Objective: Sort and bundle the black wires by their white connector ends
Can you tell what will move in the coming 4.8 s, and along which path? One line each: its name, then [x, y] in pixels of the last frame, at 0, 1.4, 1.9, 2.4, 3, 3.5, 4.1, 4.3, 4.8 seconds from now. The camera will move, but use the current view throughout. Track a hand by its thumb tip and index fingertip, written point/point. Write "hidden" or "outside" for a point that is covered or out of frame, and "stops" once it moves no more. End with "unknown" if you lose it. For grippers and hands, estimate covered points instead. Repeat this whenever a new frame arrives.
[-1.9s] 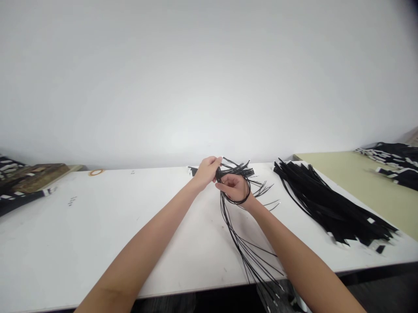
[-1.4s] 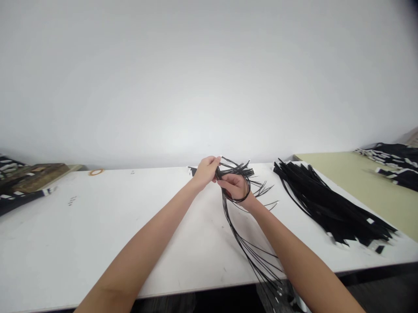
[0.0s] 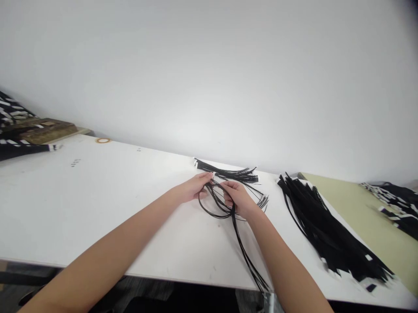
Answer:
black wire harness with white connectors: [221, 198] [213, 190] [211, 186] [216, 194] [222, 198] [225, 201] [219, 201] [216, 195] [211, 188]
left hand: [215, 172]/[212, 181] [204, 163]/[202, 171] [198, 154]/[199, 160] [211, 166]/[211, 175] [214, 169]/[215, 178] [214, 176]/[215, 184] [213, 171]/[213, 178] [208, 168]/[210, 175] [203, 163]/[204, 174]
right hand: [219, 184]/[219, 188] [231, 186]/[234, 185] [224, 195]/[222, 199] [244, 171]/[239, 176] [220, 187]/[214, 186] [218, 185]/[217, 190] [214, 195]/[217, 199] [225, 189]/[224, 186] [266, 176]/[258, 168]

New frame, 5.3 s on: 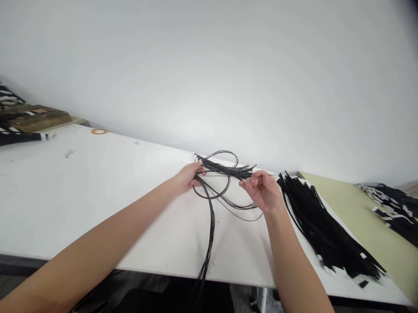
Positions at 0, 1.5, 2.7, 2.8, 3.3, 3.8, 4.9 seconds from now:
black wire harness with white connectors: [213, 185] [215, 195] stops
left hand: [203, 160]/[203, 169] [210, 167]/[209, 175] [214, 165]/[213, 174] stops
right hand: [264, 176]/[255, 175] [267, 163]/[264, 161] [230, 176]/[228, 179] [231, 176]/[228, 178] [230, 178]/[226, 179] stops

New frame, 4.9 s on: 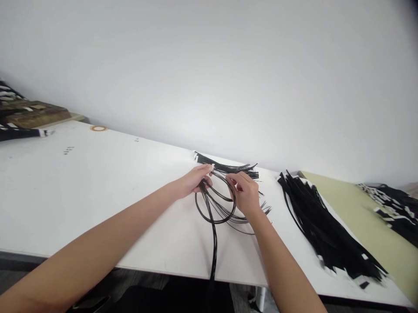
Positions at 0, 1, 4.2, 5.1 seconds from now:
black wire harness with white connectors: [217, 197] [220, 202] [221, 200] [228, 209]
left hand: [215, 165]/[214, 173] [221, 168]/[218, 178] [213, 168]/[214, 178] [224, 178]/[223, 188]
right hand: [230, 179]/[225, 179] [227, 175]/[235, 164] [264, 204]/[260, 203] [224, 208]/[222, 220]

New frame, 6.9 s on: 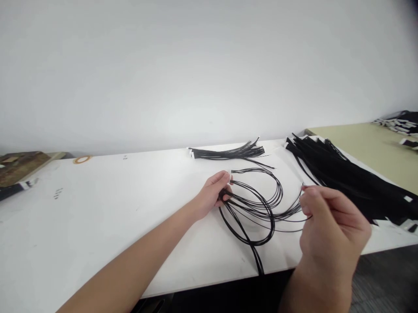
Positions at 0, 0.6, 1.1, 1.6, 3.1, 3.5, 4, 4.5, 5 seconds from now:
black wire harness with white connectors: [246, 207] [248, 208] [249, 209] [250, 218] [242, 196] [246, 201] [248, 204] [247, 202] [245, 198]
left hand: [231, 172]/[231, 183] [232, 173]/[233, 185] [233, 175]/[233, 187] [241, 184]/[236, 197] [221, 165]/[224, 175] [225, 167]/[228, 178] [231, 171]/[235, 183] [228, 168]/[232, 180] [225, 167]/[229, 177]
right hand: [310, 190]/[309, 191] [273, 192]/[274, 202] [272, 191]/[272, 200] [264, 193]/[264, 195] [267, 195]/[272, 205] [250, 195]/[253, 209] [256, 188]/[254, 193] [244, 200]/[238, 202] [263, 213]/[262, 205]

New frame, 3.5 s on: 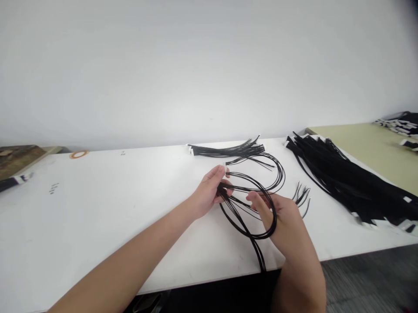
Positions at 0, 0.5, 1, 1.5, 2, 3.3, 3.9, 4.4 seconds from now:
black wire harness with white connectors: [246, 199] [248, 202] [247, 200] [245, 197] [250, 204] stops
left hand: [225, 164]/[228, 175] [231, 169]/[235, 181] [228, 166]/[232, 178] [225, 165]/[229, 175] [232, 171]/[234, 184] [235, 174]/[233, 184] [235, 173]/[233, 184] [232, 170]/[234, 180]
right hand: [250, 193]/[252, 207] [257, 186]/[254, 191] [244, 198]/[237, 200] [263, 212]/[262, 204] [343, 219]/[334, 198] [288, 191]/[289, 191] [284, 192]/[286, 191] [278, 198]/[278, 197]

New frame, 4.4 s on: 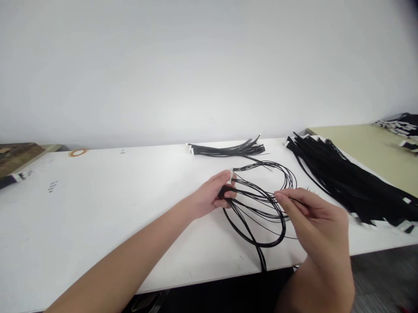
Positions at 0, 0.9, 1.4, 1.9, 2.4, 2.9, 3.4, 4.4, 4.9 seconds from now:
black wire harness with white connectors: [251, 205] [252, 209] [253, 210] [252, 209] [252, 212] [250, 217] [250, 217] [249, 198] [248, 198]
left hand: [233, 170]/[234, 180] [237, 173]/[237, 186] [237, 175]/[237, 187] [236, 174]/[236, 186] [240, 179]/[240, 191] [245, 185]/[242, 198] [246, 184]/[242, 197] [231, 169]/[234, 182] [232, 170]/[234, 183]
right hand: [279, 197]/[279, 196] [289, 189]/[287, 190] [290, 187]/[288, 188] [283, 194]/[281, 195] [276, 191]/[276, 192] [263, 194]/[259, 194] [261, 191]/[257, 195] [243, 202]/[240, 209] [240, 200]/[239, 208]

